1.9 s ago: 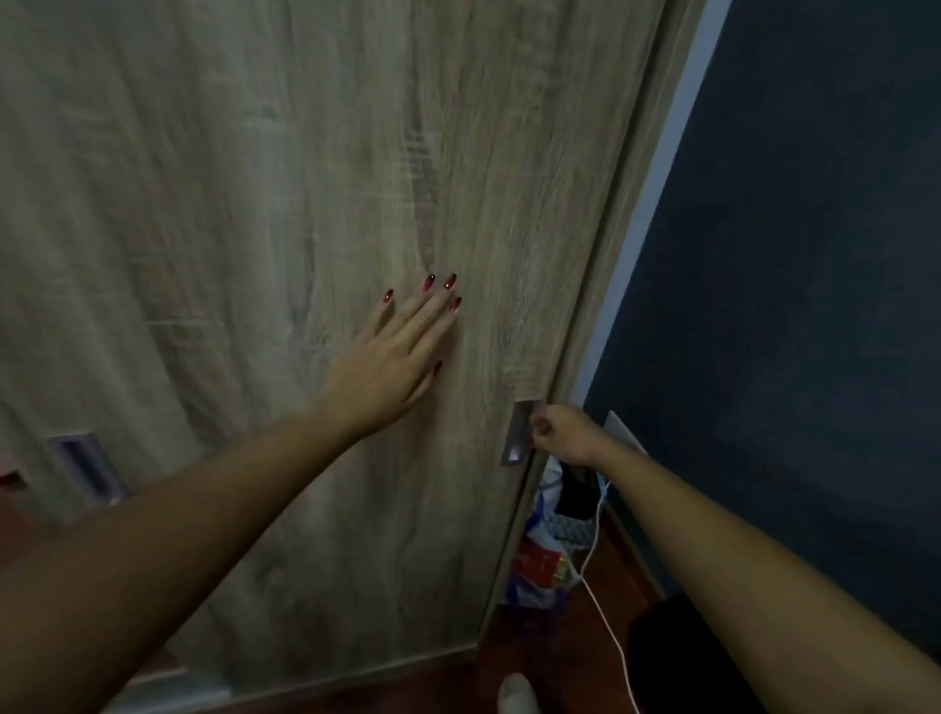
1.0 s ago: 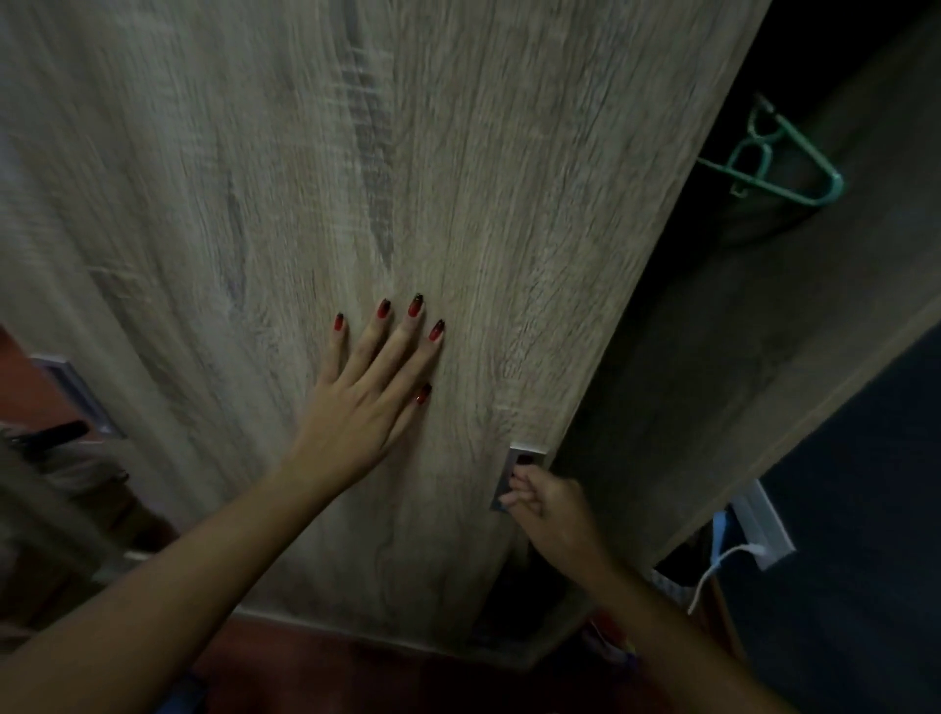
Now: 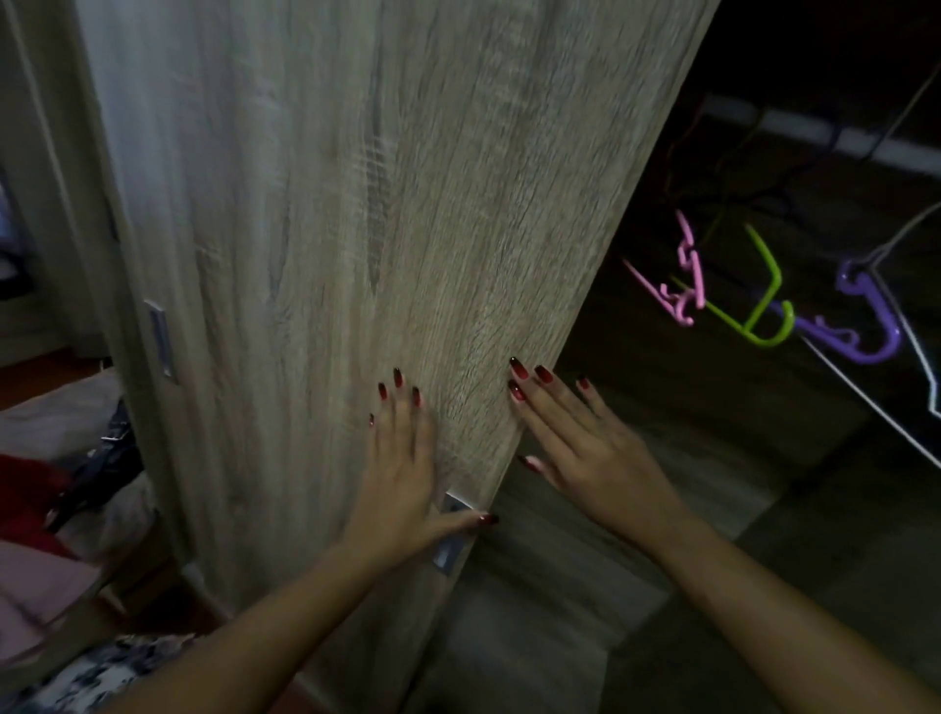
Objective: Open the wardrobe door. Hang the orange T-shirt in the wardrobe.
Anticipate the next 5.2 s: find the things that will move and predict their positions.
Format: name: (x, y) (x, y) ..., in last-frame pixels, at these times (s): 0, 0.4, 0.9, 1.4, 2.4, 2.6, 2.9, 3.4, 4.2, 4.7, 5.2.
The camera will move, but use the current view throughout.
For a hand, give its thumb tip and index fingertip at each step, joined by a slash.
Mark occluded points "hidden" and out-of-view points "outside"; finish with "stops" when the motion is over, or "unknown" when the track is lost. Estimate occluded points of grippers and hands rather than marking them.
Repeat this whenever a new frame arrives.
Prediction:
wooden sliding wardrobe door: (331, 302) (302, 283) (267, 285) (272, 296) (332, 342) stops
orange T-shirt: hidden hidden outside outside outside outside outside outside outside outside (204, 479)
left hand: (492, 504)/(421, 396) (468, 477)/(393, 384) (430, 454)/(357, 367) (431, 456)/(359, 369) outside outside outside outside outside outside (135, 382)/(142, 310)
right hand: (532, 448)/(521, 387) (488, 427)/(472, 364) (455, 405)/(435, 346) (455, 444)/(440, 377) outside outside outside outside outside outside (307, 275)/(321, 263)

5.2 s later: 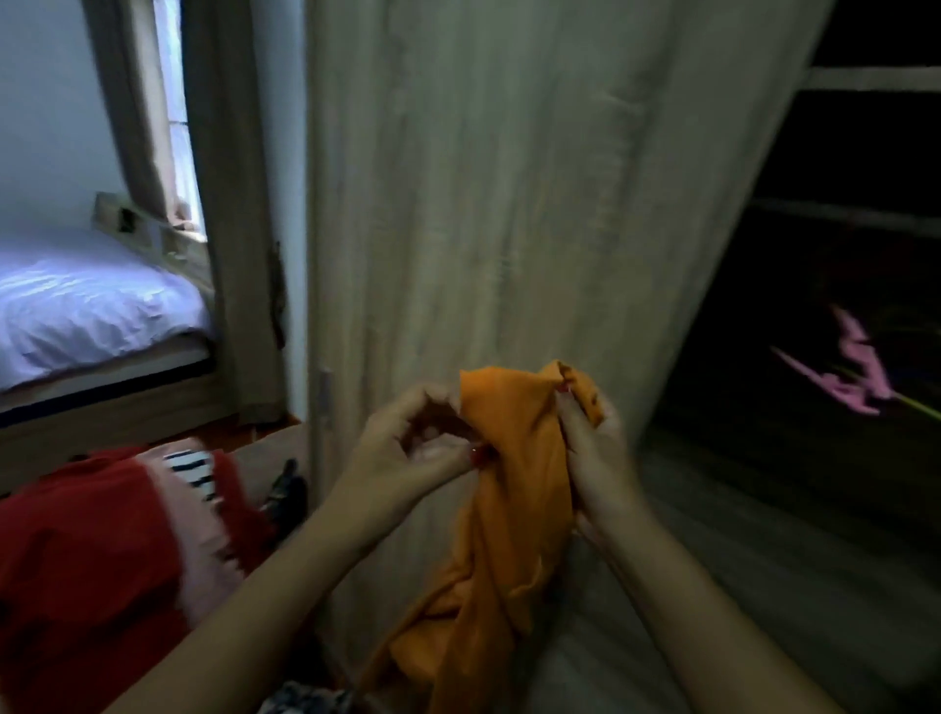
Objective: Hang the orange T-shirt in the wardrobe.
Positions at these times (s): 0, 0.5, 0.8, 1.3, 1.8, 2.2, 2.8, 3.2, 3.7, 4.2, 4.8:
orange T-shirt: (500, 530) outside outside (912, 614) (774, 517) (747, 526) (841, 657) (903, 700) (869, 671) (871, 684) (865, 706)
lime green plastic hanger: (915, 405) (915, 405) (915, 405) (915, 405) (912, 349) outside outside outside outside outside (927, 567)
left hand: (501, 460)/(494, 412) outside outside (801, 490)/(830, 464) (806, 396)/(839, 354) (783, 408)/(819, 367) (846, 517)/(917, 490) (896, 550)/outside (837, 521)/(940, 491) (864, 529)/outside (759, 504)/(819, 510)
right hand: (567, 382)/(557, 369) outside outside outside (938, 353)/(933, 341) outside outside outside outside outside outside

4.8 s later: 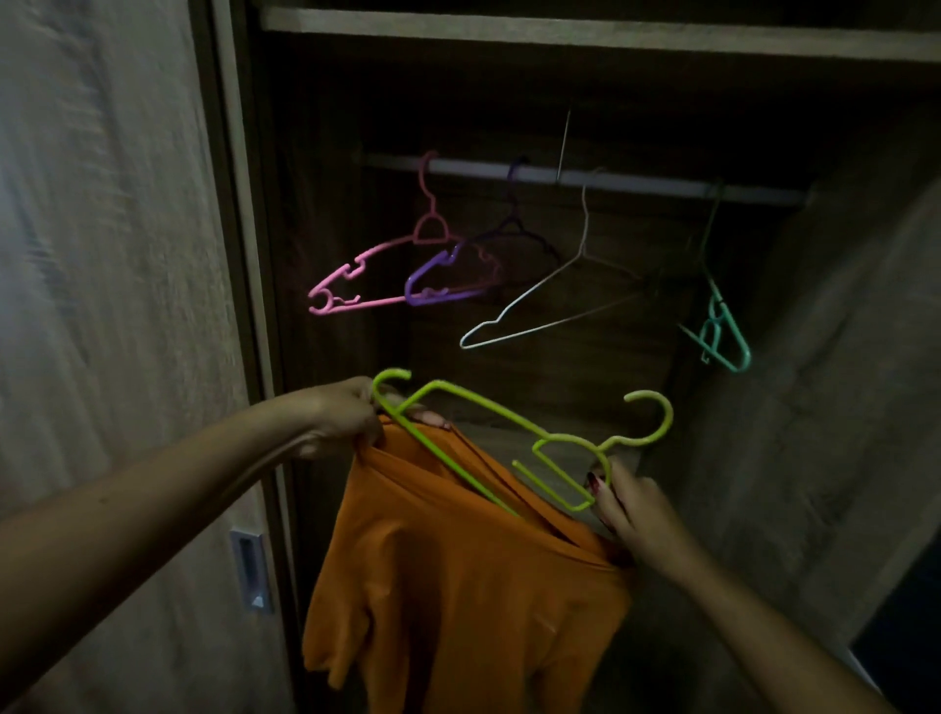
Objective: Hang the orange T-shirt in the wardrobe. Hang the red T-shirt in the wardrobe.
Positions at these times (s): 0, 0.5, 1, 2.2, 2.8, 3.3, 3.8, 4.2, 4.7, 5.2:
orange T-shirt: (463, 589) (449, 593) (451, 592) (510, 593) (689, 555) (756, 554) (748, 433) (660, 454) (716, 452) (716, 452)
lime green plastic hanger: (522, 449) (584, 385) (498, 431) (517, 438) (661, 407) (775, 389) (765, 245) (732, 248) stops
mint green plastic hanger: (716, 324) (716, 324) (716, 324) (716, 324) (716, 324) (673, 294) (621, 263) (625, 269) (643, 291) (643, 291)
left hand: (373, 447)/(426, 433) (422, 477)/(498, 444) (397, 462)/(473, 427) (422, 438)/(436, 451) (589, 343)/(617, 341) (642, 321)/(658, 307) (567, 321)/(595, 289) (578, 346)/(604, 307) (450, 310)/(472, 275) outside/(8, 469)
right hand: (591, 486)/(591, 492) (596, 446)/(586, 449) (542, 478)/(527, 474) (553, 435)/(541, 431) (839, 468)/(805, 457) outside (823, 260)/(806, 226) (725, 310)/(728, 281) (609, 269)/(602, 248) (181, 423)/(152, 410)

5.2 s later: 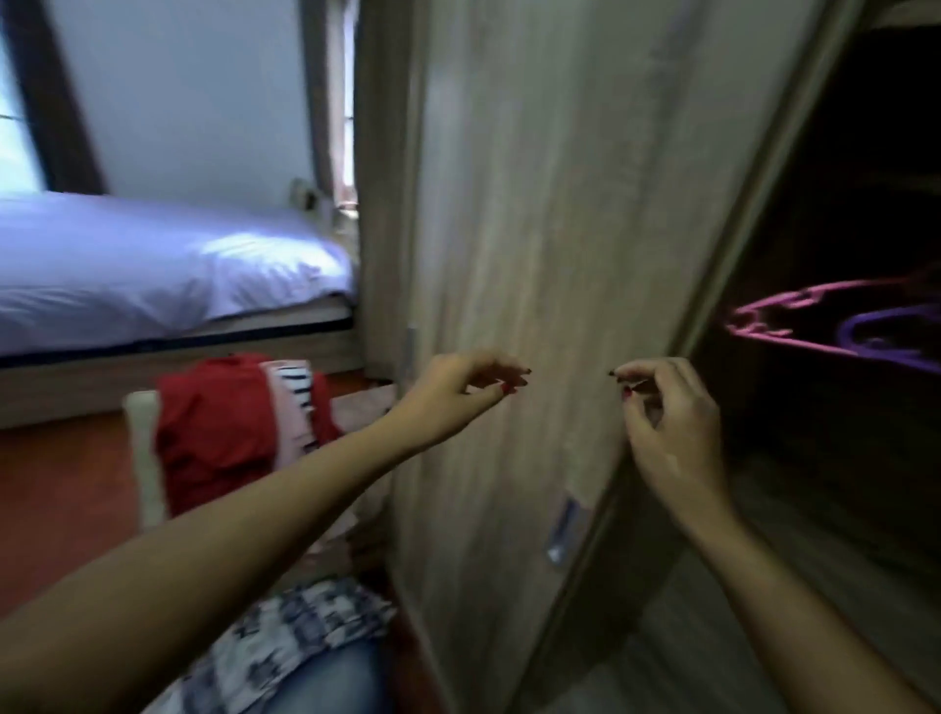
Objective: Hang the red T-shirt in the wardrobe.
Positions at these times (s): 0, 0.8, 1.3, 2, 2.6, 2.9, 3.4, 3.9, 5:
red polo T-shirt: (213, 427) (193, 412) (158, 368) (145, 361) (288, 378) outside outside outside (932, 630)
left hand: (484, 389)/(503, 374) (213, 360)/(209, 364) (204, 361)/(196, 363) (190, 312)/(197, 324) (449, 200)/(443, 231) (650, 394)/(731, 407) (822, 500)/outside (792, 433)/(914, 421) (852, 474)/outside
right hand: (612, 395)/(600, 376) (269, 381)/(265, 378) (247, 325)/(252, 349) (221, 363)/(224, 378) (513, 310)/(514, 343) (925, 443)/(896, 413) outside outside outside

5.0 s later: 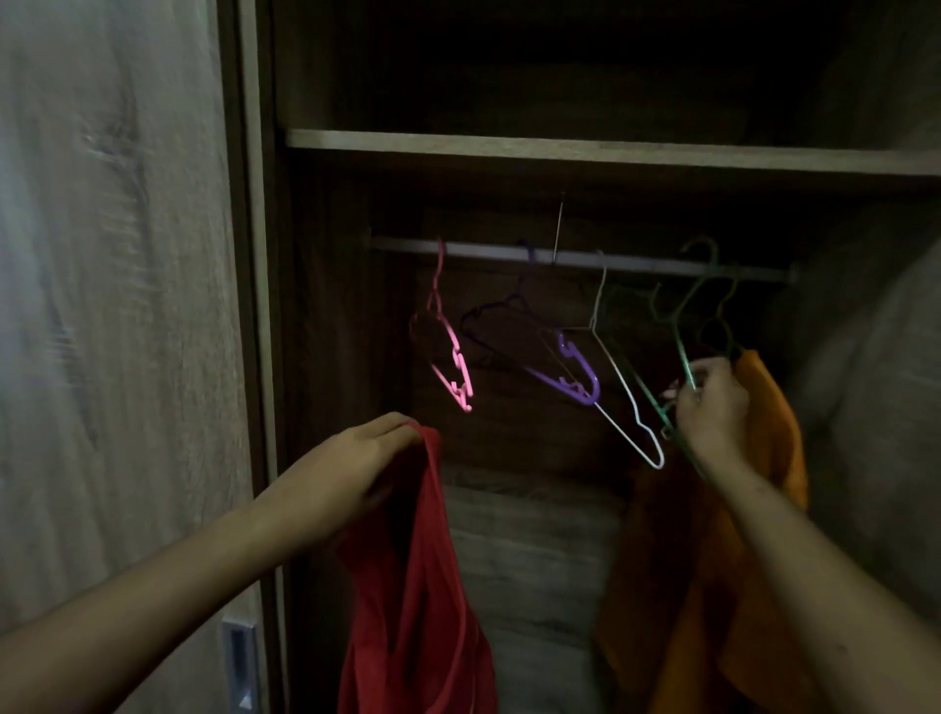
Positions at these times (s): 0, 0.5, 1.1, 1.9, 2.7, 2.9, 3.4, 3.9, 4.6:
red polo T-shirt: (416, 589) (447, 659) (470, 686) outside (584, 691) (638, 684) (726, 622) (628, 511) (643, 544)
mint green plastic hanger: (673, 368) (706, 475) (505, 468) (509, 570) (576, 513) (624, 498) (672, 434) (668, 294) (686, 327)
left hand: (399, 474)/(436, 431) (440, 501)/(471, 461) (450, 484)/(488, 466) (400, 525)/(452, 511) (476, 478)/(493, 475) (524, 462)/(540, 456) (567, 435)/(575, 417) (563, 443)/(573, 420) (486, 466)/(498, 439)
right hand: (697, 402)/(697, 386) (732, 473)/(712, 467) (549, 497)/(538, 474) (530, 539)/(527, 541) (679, 555)/(673, 550) (750, 545)/(712, 532) (777, 482)/(735, 445) (675, 339)/(666, 329) (554, 379)/(555, 359)

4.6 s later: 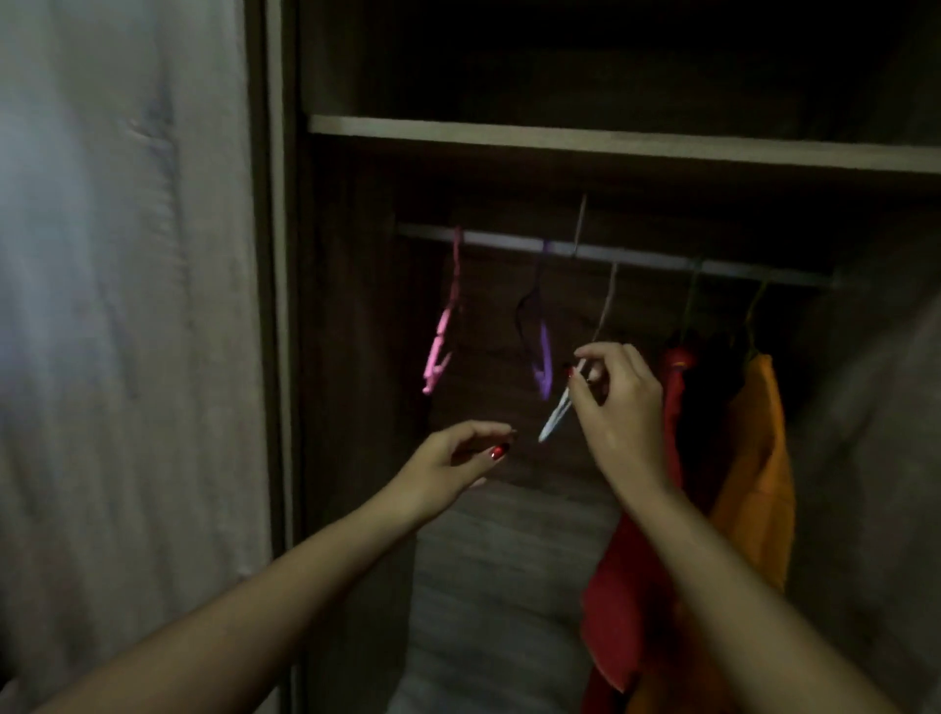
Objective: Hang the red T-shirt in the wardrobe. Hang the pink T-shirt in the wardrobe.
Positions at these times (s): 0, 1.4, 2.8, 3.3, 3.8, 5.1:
pink polo T-shirt: hidden outside outside (225, 626) (519, 664) (510, 589)
left hand: (489, 453)/(504, 428) outside outside unknown
right hand: (565, 374)/(568, 354) outside outside (308, 420)/(328, 361) (547, 474)/(533, 429) unknown

